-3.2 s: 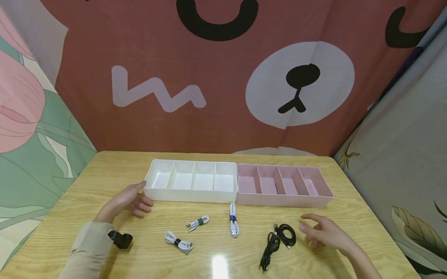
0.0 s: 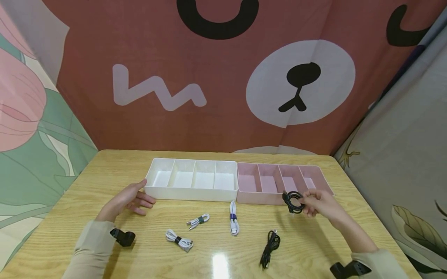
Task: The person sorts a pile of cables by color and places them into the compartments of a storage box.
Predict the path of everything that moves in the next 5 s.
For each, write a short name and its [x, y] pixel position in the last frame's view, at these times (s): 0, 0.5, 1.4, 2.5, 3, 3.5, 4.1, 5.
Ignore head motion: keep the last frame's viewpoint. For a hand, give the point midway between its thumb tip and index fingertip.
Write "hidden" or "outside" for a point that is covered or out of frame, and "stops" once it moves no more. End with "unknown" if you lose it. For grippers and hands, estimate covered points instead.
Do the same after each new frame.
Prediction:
coiled black cable: [293, 201] [289, 190] [275, 173] [246, 186] stops
right hand: [304, 200] [298, 189] [283, 172] [266, 176] [271, 185] [276, 190] [285, 200] [283, 220]

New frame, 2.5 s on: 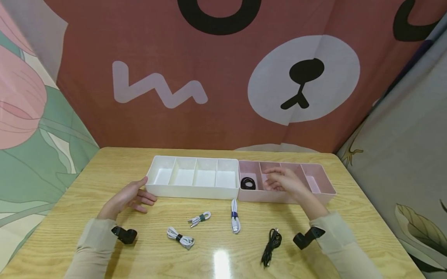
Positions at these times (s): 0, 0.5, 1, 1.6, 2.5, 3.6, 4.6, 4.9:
right hand: [268, 175] [273, 183] [277, 188] [287, 199] [285, 219] [276, 233] [279, 238] [281, 237]

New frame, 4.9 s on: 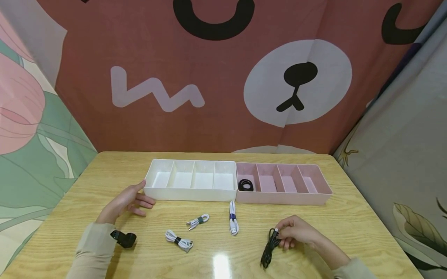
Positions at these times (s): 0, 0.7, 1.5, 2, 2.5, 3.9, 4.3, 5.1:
long bundled black cable: [270, 246] [270, 242] [272, 226] [275, 219] [277, 214] [280, 182] [279, 179] [266, 181]
right hand: [279, 237] [281, 232] [284, 217] [287, 210] [290, 206] [294, 176] [290, 171] [286, 166]

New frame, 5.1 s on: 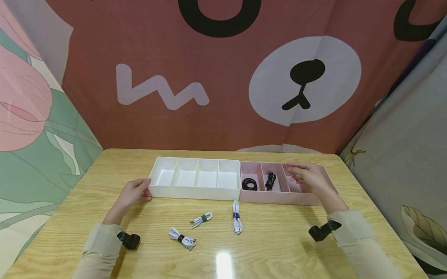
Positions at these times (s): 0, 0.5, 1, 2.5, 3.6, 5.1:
right hand: [291, 165] [290, 171] [288, 175] [269, 189] [251, 201] [235, 216]

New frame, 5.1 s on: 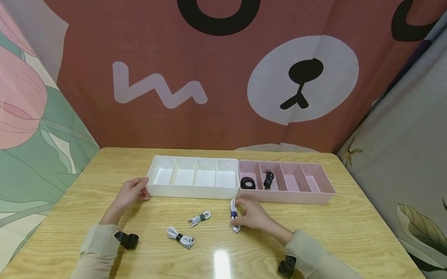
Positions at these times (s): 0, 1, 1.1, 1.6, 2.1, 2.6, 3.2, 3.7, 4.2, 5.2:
white cable with blue strap: [234, 215] [234, 214] [234, 214] [233, 209] [234, 200] [235, 191] [233, 181] [233, 175] [231, 171] [226, 181]
right hand: [234, 215] [234, 218] [234, 217] [234, 213] [235, 204] [235, 195] [233, 185] [233, 179] [231, 174] [230, 178]

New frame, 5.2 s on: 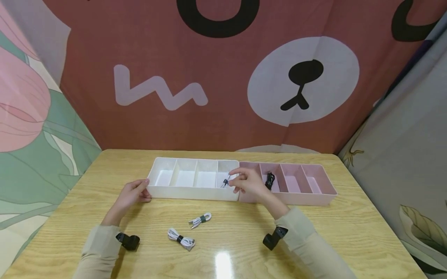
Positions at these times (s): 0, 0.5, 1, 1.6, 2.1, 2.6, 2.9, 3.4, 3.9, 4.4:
right hand: [231, 179] [224, 189] [221, 194] [218, 198] [213, 204] [210, 209] [207, 213] [207, 217] [208, 221] [209, 222]

